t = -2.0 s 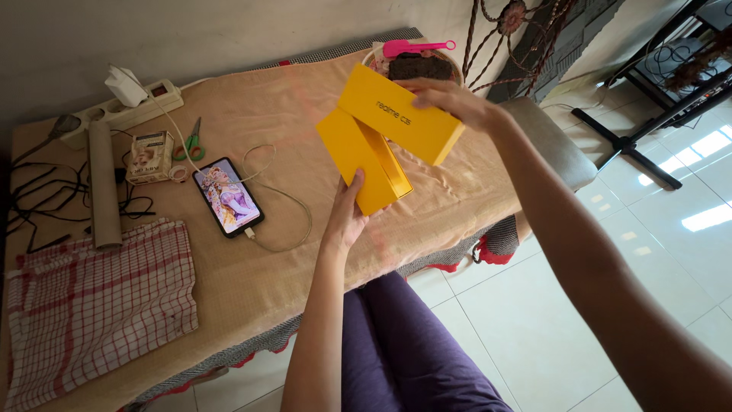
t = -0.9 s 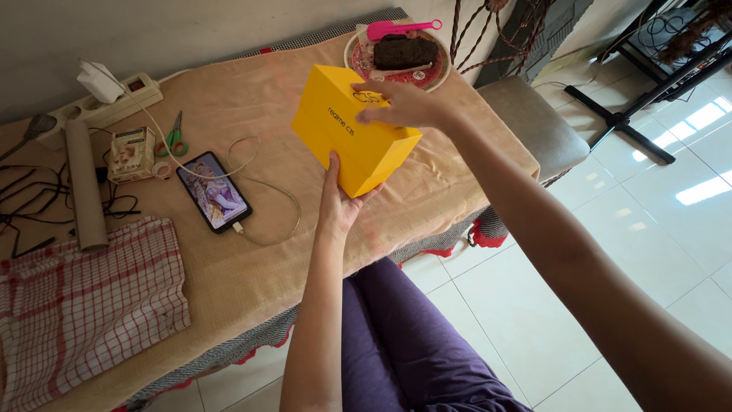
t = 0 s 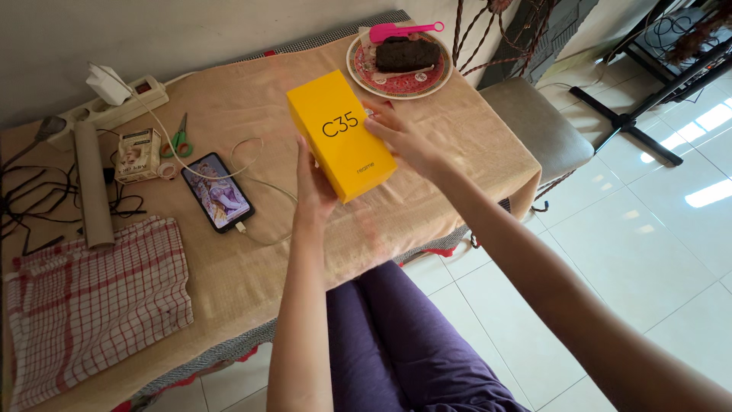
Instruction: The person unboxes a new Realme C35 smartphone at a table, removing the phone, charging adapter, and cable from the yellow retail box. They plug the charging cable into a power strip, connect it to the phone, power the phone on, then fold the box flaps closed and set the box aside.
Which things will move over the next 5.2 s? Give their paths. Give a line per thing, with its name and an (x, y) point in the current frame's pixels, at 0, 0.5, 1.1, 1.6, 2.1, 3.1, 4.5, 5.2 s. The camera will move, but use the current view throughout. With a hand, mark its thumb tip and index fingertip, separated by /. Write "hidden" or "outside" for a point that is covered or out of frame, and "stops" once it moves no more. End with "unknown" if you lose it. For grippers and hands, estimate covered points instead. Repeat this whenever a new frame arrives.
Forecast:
yellow Realme C35 box lid: (341, 135) (342, 147) (340, 151) (342, 150) (383, 154) (386, 160) stops
left hand: (299, 139)/(328, 129) (315, 149)/(329, 156) (315, 150)/(327, 153) (320, 147)/(329, 148) (376, 162)/(371, 153) (320, 98)/(322, 106) (348, 109)/(339, 98) (348, 126)/(337, 124)
right hand: (367, 120)/(363, 99) (370, 136)/(357, 129) (367, 139)/(359, 129) (369, 158)/(362, 139) (406, 160)/(399, 152) (423, 96)/(417, 102) (391, 99)/(392, 91) (401, 105)/(402, 100)

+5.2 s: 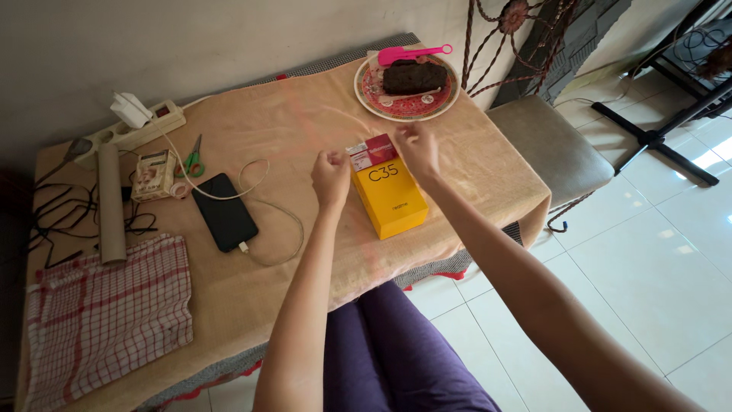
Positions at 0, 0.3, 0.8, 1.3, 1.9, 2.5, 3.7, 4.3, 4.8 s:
black smartphone: (224, 212) (224, 212) (224, 212) (224, 212) (220, 207) (190, 233) (174, 186) (171, 182) (185, 186)
white charging cable: (248, 195) (248, 195) (248, 195) (248, 195) (248, 195) (248, 195) (258, 248) (252, 250) (283, 227)
left hand: (346, 154)/(336, 152) (291, 144)/(278, 136) (183, 215)/(182, 208) (193, 222)/(199, 219) (185, 219)/(211, 211) (169, 249)/(191, 230) (144, 201)/(191, 175) (144, 194)/(181, 169) (158, 197)/(196, 174)
right hand: (398, 133)/(400, 128) (360, 113)/(361, 104) (254, 180)/(250, 170) (247, 195)/(247, 197) (245, 199)/(241, 206) (215, 223)/(210, 232) (228, 234)/(230, 236) (235, 248)/(239, 251) (235, 262)/(246, 259)

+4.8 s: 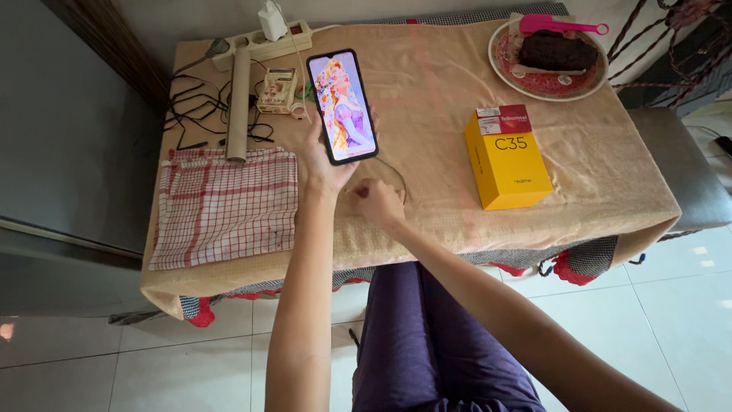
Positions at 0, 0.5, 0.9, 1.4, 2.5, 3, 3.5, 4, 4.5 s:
black smartphone: (342, 106) (381, 137) (429, 167) (435, 169) (442, 176) stops
white charging adapter: (271, 23) (271, 23) (271, 23) (271, 23) (271, 23) (271, 23) (277, 20) (278, 3) outside
white charging cable: (395, 175) (352, 142) (352, 142) (352, 142) (352, 142) (352, 142) (352, 142) (350, 128) (346, 118)
left hand: (315, 110)/(352, 97) (359, 135)/(381, 128) (408, 161)/(427, 158) (420, 150)/(430, 165) (301, 82)/(295, 68) (268, 68)/(244, 44) (278, 59)/(264, 42) (282, 58)/(266, 43) (285, 27)/(274, 18)
right hand: (349, 193)/(356, 194) (432, 162)/(419, 161) (470, 171)/(447, 167) (470, 171)/(467, 165) (392, 42)/(380, 32) (315, 29)/(329, 1) (273, 39)/(287, 19) (268, 18)/(286, 10) (285, 11)/(305, 0)

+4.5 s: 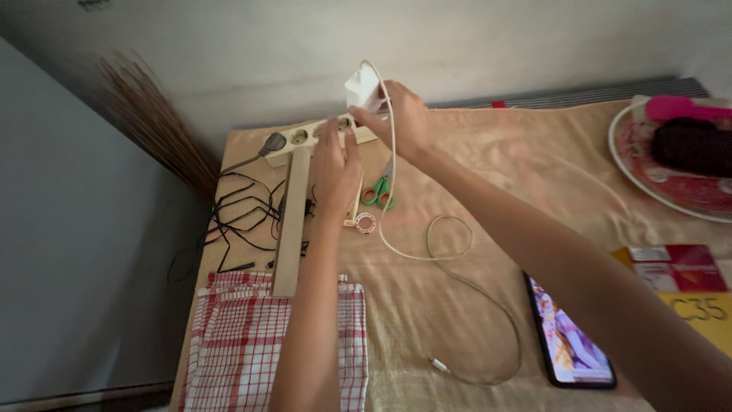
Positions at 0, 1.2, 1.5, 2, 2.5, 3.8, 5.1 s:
white charging adapter: (364, 89) (523, 298) (528, 311) (506, 342) (481, 364) (438, 238) (419, 243)
white charging cable: (435, 259) outside outside outside outside outside (469, 411)
left hand: (350, 130)/(336, 117) (560, 349)/(532, 315) (562, 366)/(538, 322) (531, 401)/(520, 352) outside/(477, 353) (417, 258)/(436, 250) (409, 255)/(412, 260)
right hand: (352, 113)/(376, 97) (596, 351)/(558, 320) outside (554, 384)/(570, 400) (501, 277)/(515, 293) (469, 312)/(465, 320) (463, 354)/(454, 352)

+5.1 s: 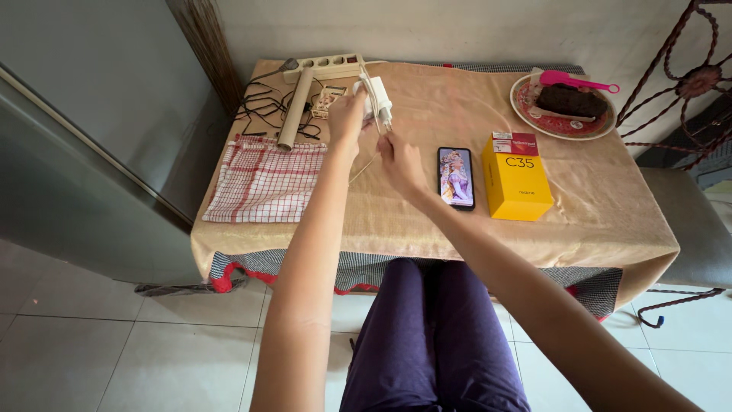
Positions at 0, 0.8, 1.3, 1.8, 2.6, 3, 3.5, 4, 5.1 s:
white charging adapter: (374, 100) (373, 128) (354, 101) (358, 100) (370, 125) (387, 131) (413, 168) (419, 170) (420, 170)
white charging cable: (375, 117) (381, 116) (359, 99) (351, 102) (371, 114) (383, 127) (409, 164) (417, 164) (424, 165)
left hand: (365, 86)/(368, 101) (372, 117)/(369, 116) (348, 87)/(347, 101) (342, 90)/(349, 103) (369, 114)/(363, 121) (380, 124)/(381, 140) (404, 157)/(409, 171) (416, 157)/(406, 169) (414, 160)/(406, 150)
right hand: (385, 141)/(382, 148) (386, 91)/(404, 102) (377, 110)/(375, 121) (379, 134)/(383, 143) (388, 90)/(388, 92) (394, 148)/(400, 148) (415, 182)/(417, 162) (425, 186)/(422, 162) (420, 191)/(426, 165)

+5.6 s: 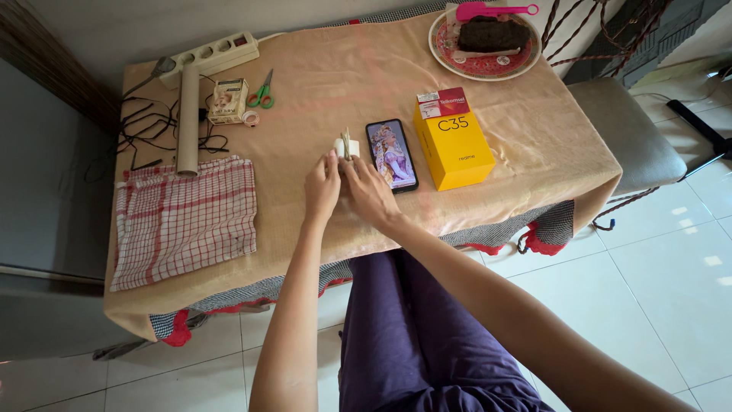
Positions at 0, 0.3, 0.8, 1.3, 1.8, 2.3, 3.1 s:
left hand: (332, 153)/(336, 155) (335, 155)/(339, 156) (330, 163)/(323, 156) (331, 177)/(320, 166) (341, 204)/(322, 186) (341, 208)/(321, 189) (297, 221)/(241, 217)
right hand: (349, 193)/(343, 156) (352, 193)/(347, 158) (359, 187)/(357, 143) (438, 161)/(447, 133) (508, 166)/(512, 145) (507, 169)/(511, 146) (674, 94)/(718, 59)

